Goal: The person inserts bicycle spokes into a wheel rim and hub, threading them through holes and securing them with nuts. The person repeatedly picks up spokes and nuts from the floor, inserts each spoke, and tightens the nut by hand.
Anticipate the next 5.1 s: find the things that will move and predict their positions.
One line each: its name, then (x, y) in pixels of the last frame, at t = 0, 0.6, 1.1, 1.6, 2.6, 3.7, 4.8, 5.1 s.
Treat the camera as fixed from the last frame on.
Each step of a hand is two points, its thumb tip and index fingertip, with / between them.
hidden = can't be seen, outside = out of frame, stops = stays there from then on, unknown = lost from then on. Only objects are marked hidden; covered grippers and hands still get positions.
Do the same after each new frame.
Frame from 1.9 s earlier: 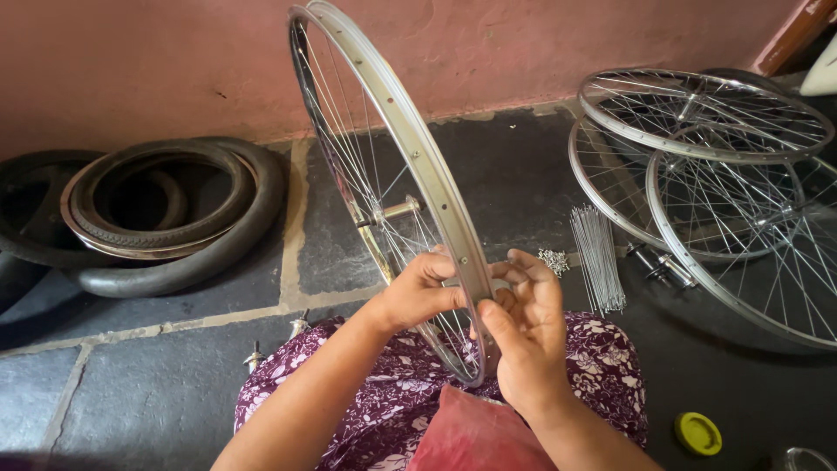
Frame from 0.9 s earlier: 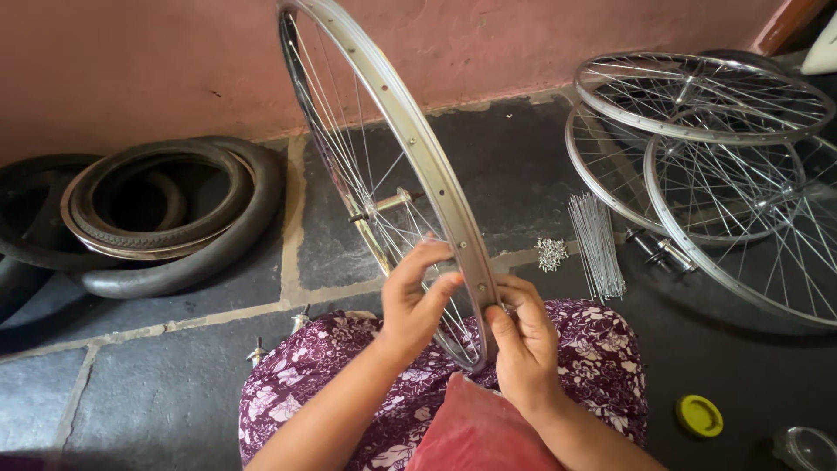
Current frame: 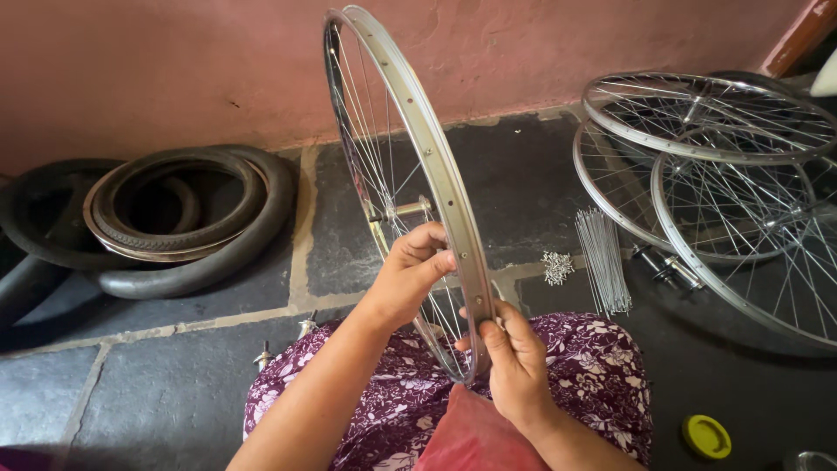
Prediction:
partly laced silver bicycle wheel: (407, 207) (410, 206) (377, 203) (319, 207) (349, 203) (341, 185) (378, 196) (383, 206)
thin steel spoke: hidden hidden hidden hidden hidden (477, 228) (424, 206) (435, 215)
left hand: (454, 255)/(463, 245) (454, 247)/(469, 243) (355, 273)/(357, 218) (322, 381)/(308, 362) (311, 360)/(273, 299) (203, 237)/(184, 154) (341, 337)/(314, 299) (299, 269)/(323, 261)
right hand: (489, 325)/(475, 303) (482, 328)/(469, 304) (392, 370)/(377, 344) (557, 288)/(560, 280) (575, 284)/(586, 275) (534, 232)/(509, 233) (415, 214)/(432, 197) (425, 223)/(439, 203)

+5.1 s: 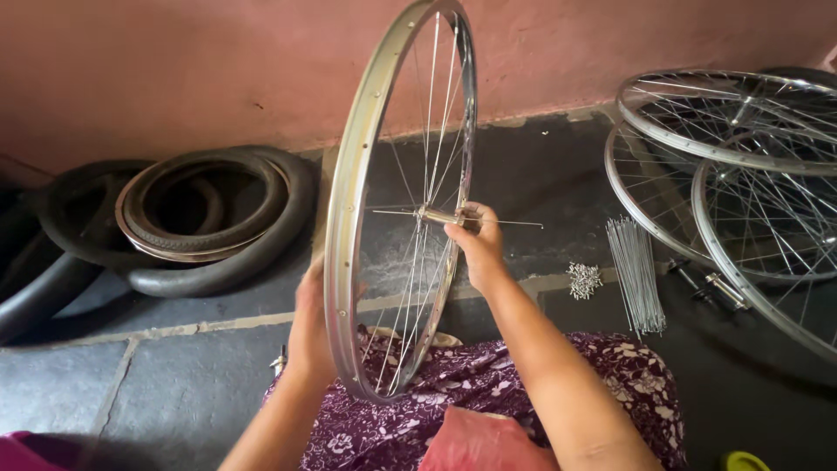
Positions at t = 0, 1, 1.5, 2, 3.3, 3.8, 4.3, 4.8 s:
partly laced silver bicycle wheel: (405, 209) (401, 210) (402, 210) (386, 213) (409, 206) (393, 206) (398, 194) (397, 183)
thin steel spoke: (458, 218) (365, 200) (383, 175) (370, 182) (388, 187) (381, 159) hidden hidden
left hand: (319, 272)/(344, 263) (294, 171)/(294, 175) (380, 121)/(355, 118) (337, 144)/(340, 135) (361, 337)/(357, 279) (345, 336)/(334, 315) (338, 221)/(336, 201) (327, 161)/(320, 149)
right hand: (447, 227)/(462, 206) (441, 230)/(452, 206) (433, 231)/(443, 204) (426, 233)/(437, 202) (456, 221)/(455, 212) (459, 231)/(467, 202) (600, 295)/(599, 286) (587, 299)/(595, 296)

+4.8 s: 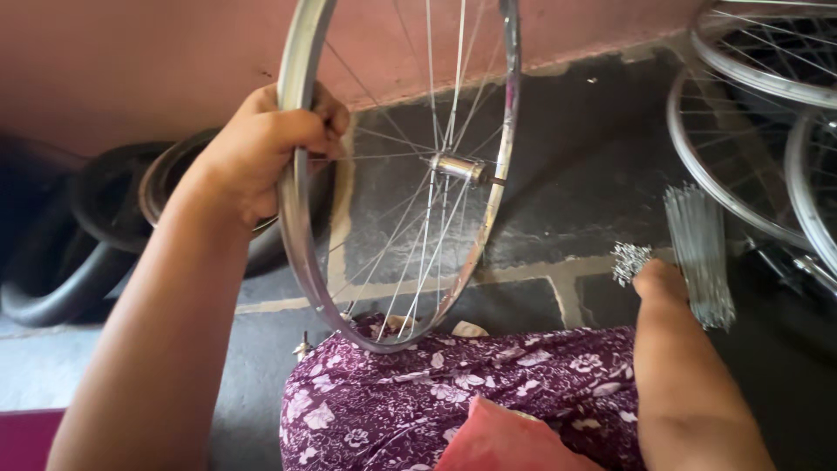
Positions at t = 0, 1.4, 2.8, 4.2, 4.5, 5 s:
partly laced silver bicycle wheel: (408, 160) (473, 187) (447, 201) (452, 198) (452, 198) (459, 191)
small silver spoke nut: hidden (511, 377) (521, 260) (536, 278) hidden hidden
left hand: (324, 139)/(315, 124) (523, 259)/(536, 251) (520, 245)/(528, 245) (536, 261)/(553, 241) (534, 259)/(554, 260) (533, 264)/(550, 268)
right hand: (638, 270)/(647, 266) (516, 380)/(516, 372) (541, 278)/(525, 262) (554, 297)/(539, 283) (561, 310)/(549, 286) (539, 371)/(579, 338)

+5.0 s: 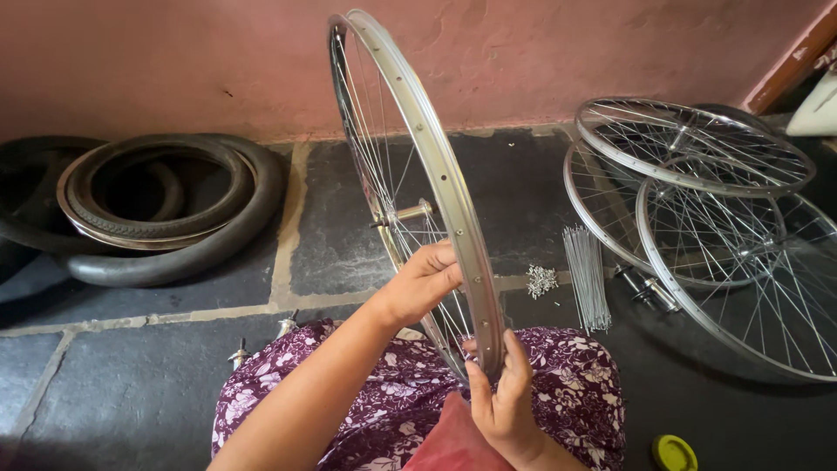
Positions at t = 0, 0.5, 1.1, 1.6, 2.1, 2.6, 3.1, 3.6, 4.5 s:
partly laced silver bicycle wheel: (415, 209) (414, 209) (414, 209) (415, 209) (415, 209) (414, 206) (367, 197) (375, 208) (335, 199)
left hand: (472, 270)/(484, 275) (465, 280)/(478, 267) (448, 254)/(439, 241) (453, 239)/(471, 218) (469, 290)/(471, 278) (465, 265)/(487, 255) (371, 257)/(324, 194) (339, 304)/(320, 234) (271, 365)/(239, 289)
right hand: (472, 368)/(505, 333) (471, 369)/(504, 333) (470, 371)/(503, 336) (472, 368)/(505, 332) (471, 369)/(504, 333) (468, 365)/(496, 319) (359, 381)/(357, 337) (387, 390)/(366, 381) (577, 304)/(577, 304)

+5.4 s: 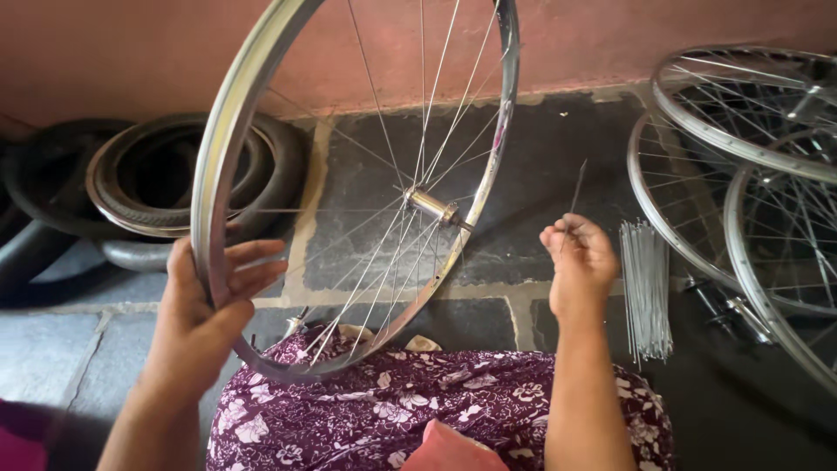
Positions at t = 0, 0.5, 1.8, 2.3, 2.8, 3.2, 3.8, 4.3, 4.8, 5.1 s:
partly laced silver bicycle wheel: (369, 181) (352, 173) (381, 186) (395, 193) (397, 193) (399, 193) (381, 190) (375, 192) (384, 197) (388, 197)
thin steel spoke: (575, 200) (527, 225) (429, 194) (436, 202) (364, 193) (356, 175) (353, 150) (354, 154) hidden hidden
left hand: (241, 311)/(226, 227) (208, 292)/(185, 214) (240, 313)/(269, 250) (356, 171)/(360, 169) (291, 164)/(300, 168) (265, 126)/(277, 141) (350, 83)/(298, 74) (312, 92)/(318, 84) (272, 265)/(309, 238) (332, 334)/(327, 292)
right hand: (558, 237)/(566, 222) (612, 235)/(583, 234) (439, 213)/(458, 193) (444, 220)/(464, 199) (447, 223)/(465, 201) (443, 221)/(462, 199) (426, 219)/(448, 198) (422, 220)/(444, 196) (434, 214)/(426, 201) (446, 219)/(440, 210)

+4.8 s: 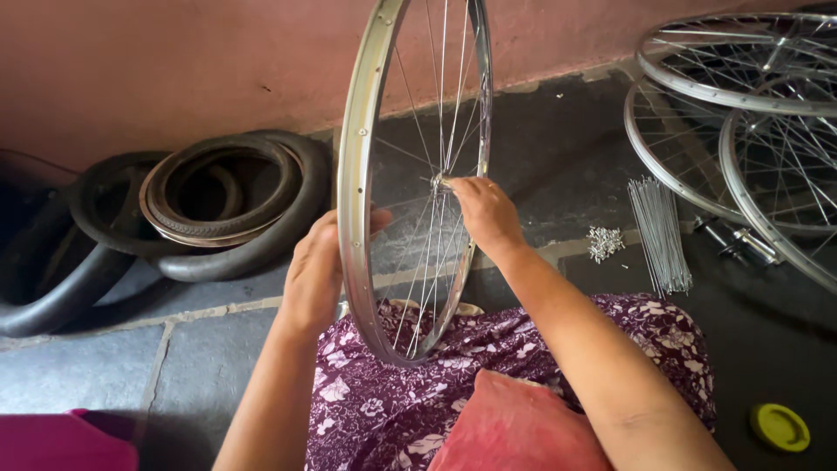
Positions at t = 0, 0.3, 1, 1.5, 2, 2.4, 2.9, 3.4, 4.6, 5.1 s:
partly laced silver bicycle wheel: (418, 177) (420, 178) (414, 179) (423, 169) (423, 165) (433, 174) (461, 176) (472, 177) (451, 182) (447, 184)
small silver spoke nut: hidden hidden hidden hidden hidden hidden hidden hidden (540, 248) (512, 222)
left hand: (340, 237)/(365, 214) (391, 297)/(381, 262) (382, 314)/(390, 301) (373, 233)/(383, 207) (364, 218)/(377, 201) (429, 244)/(435, 231) (482, 260)/(511, 232) (508, 250)/(519, 241) (508, 223)/(520, 220) (508, 225)/(523, 216)
right hand: (458, 194)/(450, 182) (469, 198)/(463, 190) (477, 213)/(466, 189) (629, 259)/(630, 259) (621, 271)/(627, 266) (569, 259)/(568, 257) (493, 356)/(489, 348) (514, 371)/(512, 364) (555, 244)/(553, 230) (521, 231)/(518, 219)

